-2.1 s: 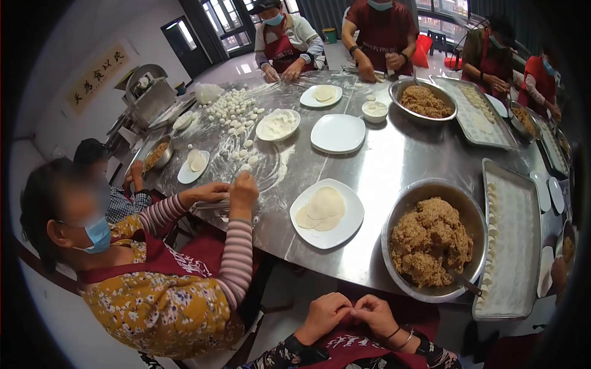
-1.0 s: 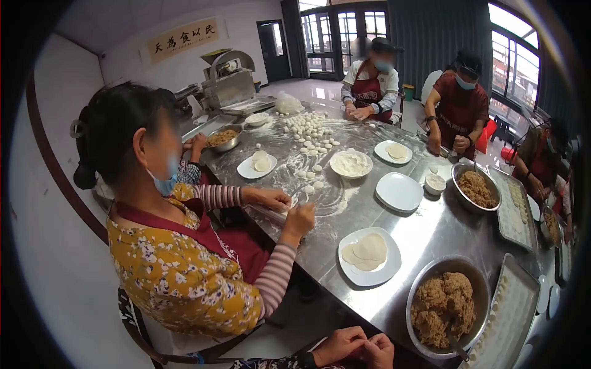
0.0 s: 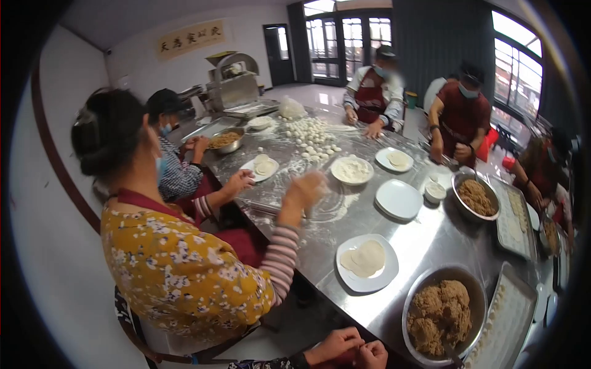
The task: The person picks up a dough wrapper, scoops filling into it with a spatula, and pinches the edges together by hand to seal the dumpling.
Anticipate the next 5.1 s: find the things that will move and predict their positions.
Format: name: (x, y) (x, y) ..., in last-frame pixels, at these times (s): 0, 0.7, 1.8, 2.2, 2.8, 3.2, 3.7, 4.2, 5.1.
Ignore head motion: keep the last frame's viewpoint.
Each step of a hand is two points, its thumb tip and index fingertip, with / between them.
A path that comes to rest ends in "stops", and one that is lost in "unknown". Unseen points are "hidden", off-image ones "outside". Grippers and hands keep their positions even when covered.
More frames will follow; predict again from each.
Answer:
round white dough wrapper: (369, 255) (369, 255) (369, 255) (369, 255) (388, 287) (409, 327) (415, 327) (412, 330) (408, 333)
flat metal spatula: (454, 356) (454, 356) (454, 356) (454, 356) (454, 356) (452, 351) (470, 352) (450, 357) (454, 358)
left hand: (361, 342)/(359, 343) (369, 253)/(367, 247) unknown
right hand: (362, 346)/(365, 350) (369, 365)/(375, 362) unknown

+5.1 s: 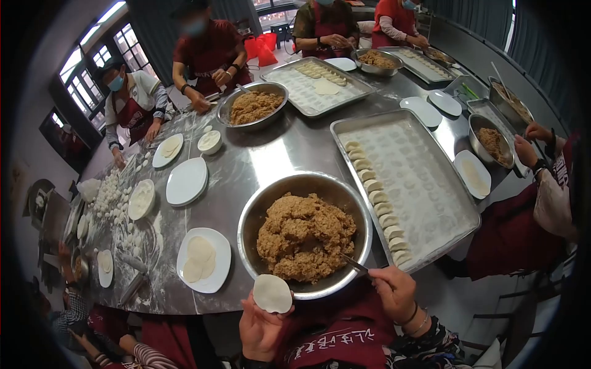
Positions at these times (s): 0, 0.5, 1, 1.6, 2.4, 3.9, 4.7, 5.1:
round white dough wrapper: (272, 293) (273, 294) (277, 293) (285, 282) (267, 289) (274, 294) (275, 292) (283, 284)
flat metal spatula: (356, 265) (358, 260) (353, 264) (316, 287) (351, 267) (367, 259) (350, 262) (304, 286)
left hand: (238, 298)/(263, 281) (239, 298)/(264, 282) (245, 299)/(269, 282) (235, 293)/(270, 269) (222, 304)/(256, 278) (237, 301)/(262, 284) (240, 299)/(263, 282) (235, 292)/(267, 272)
right hand: (380, 276)/(375, 270) (374, 266)/(367, 262) (369, 264)/(362, 263) (355, 295)/(346, 289) (386, 266)/(378, 265) (389, 261)/(383, 261) (378, 266)/(368, 266) (342, 305)/(332, 298)

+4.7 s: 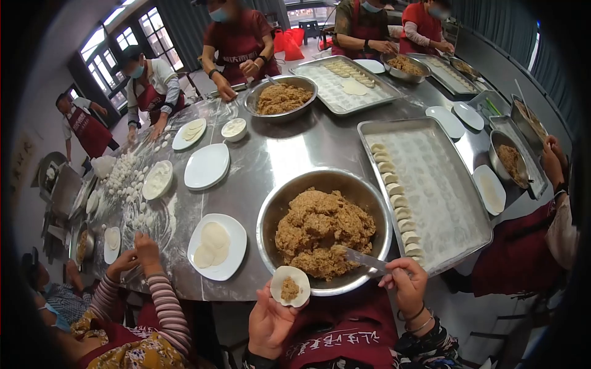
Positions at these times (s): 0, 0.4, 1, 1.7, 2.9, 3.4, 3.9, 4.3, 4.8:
round white dough wrapper: (290, 286) (295, 280) (287, 279) (294, 286) (300, 297) (310, 306) (308, 303) (297, 301) (294, 301)
flat metal spatula: (368, 262) (324, 281) (327, 295) (342, 281) (383, 271) (371, 263) stops
left hand: (256, 289)/(280, 274) (253, 282)/(287, 264) (244, 286)/(282, 265) (248, 289)/(292, 272) (258, 293)/(294, 278) (287, 307)/(313, 288) (315, 312)/(314, 288) (302, 314)/(294, 287) (303, 310)/(293, 287)
right hand: (396, 269)/(387, 268) (360, 304)/(352, 295) (366, 307)/(358, 303) (381, 277)/(372, 275) (369, 290)/(373, 279) (328, 318)/(323, 316) (324, 303)/(326, 297) (317, 303)/(315, 293) (312, 306)/(312, 295)

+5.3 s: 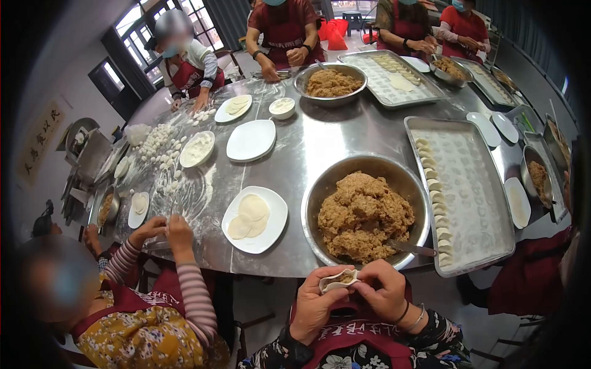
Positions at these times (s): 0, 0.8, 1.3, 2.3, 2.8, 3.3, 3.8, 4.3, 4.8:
left hand: (346, 290)/(340, 269) (346, 289)/(344, 272) (346, 292)/(348, 276) (344, 288)/(342, 265) (350, 294)/(354, 275) (342, 284)/(343, 263) (345, 290)/(346, 270) stops

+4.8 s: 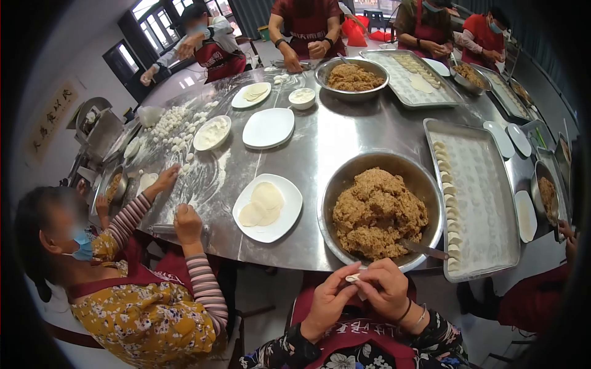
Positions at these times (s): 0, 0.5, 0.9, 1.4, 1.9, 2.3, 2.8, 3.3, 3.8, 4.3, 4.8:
round white dough wrapper: (354, 279) (355, 277) (358, 280) (357, 285) (361, 284) (367, 293) (370, 290) (372, 287) (375, 283) (369, 284) (363, 288)
left hand: (357, 286)/(358, 264) (353, 284)/(357, 265) (356, 287)/(360, 269) (358, 288)/(359, 262) (358, 291)/(352, 259) (363, 291)/(366, 272) (367, 281)/(367, 267) (393, 285)/(396, 261) (370, 283)/(375, 268) (357, 282)/(372, 267) (350, 280)/(366, 271)
right hand: (359, 284)/(363, 278) (356, 282)/(360, 276) (357, 283)/(362, 272) (358, 280)/(364, 279) (354, 295)/(350, 275) (362, 292)/(356, 279) (369, 282)/(361, 272) (368, 278)/(361, 270) (383, 280)/(379, 266) (378, 286)/(371, 263) (377, 286)/(367, 266)

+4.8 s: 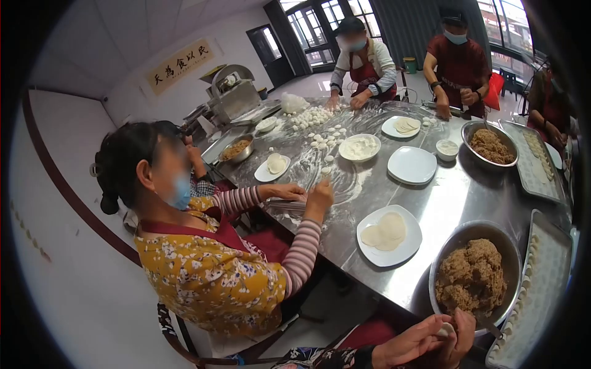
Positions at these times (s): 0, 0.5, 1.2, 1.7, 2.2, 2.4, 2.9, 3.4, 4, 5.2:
round white dough wrapper: (445, 331) (442, 341) hidden hidden hidden hidden hidden (459, 340) (451, 347) (509, 354)
left hand: (441, 320)/(453, 318) (443, 325)/(455, 326) (447, 326)/(459, 332) (447, 329)/(455, 340) (446, 333)/(455, 340) (443, 332)/(449, 338) (444, 326)/(455, 334) (450, 319)/(464, 329) (451, 325)/(468, 324) (393, 277)/(411, 279)
right hand: (457, 332)/(457, 314) (452, 337)/(451, 322) (444, 344)/(446, 332) (441, 349)/(442, 343) (431, 355)/(432, 348) (431, 352)/(432, 344) (439, 344)/(441, 335) (459, 343)/(468, 323) (459, 345)/(464, 329) (507, 356)/(510, 350)

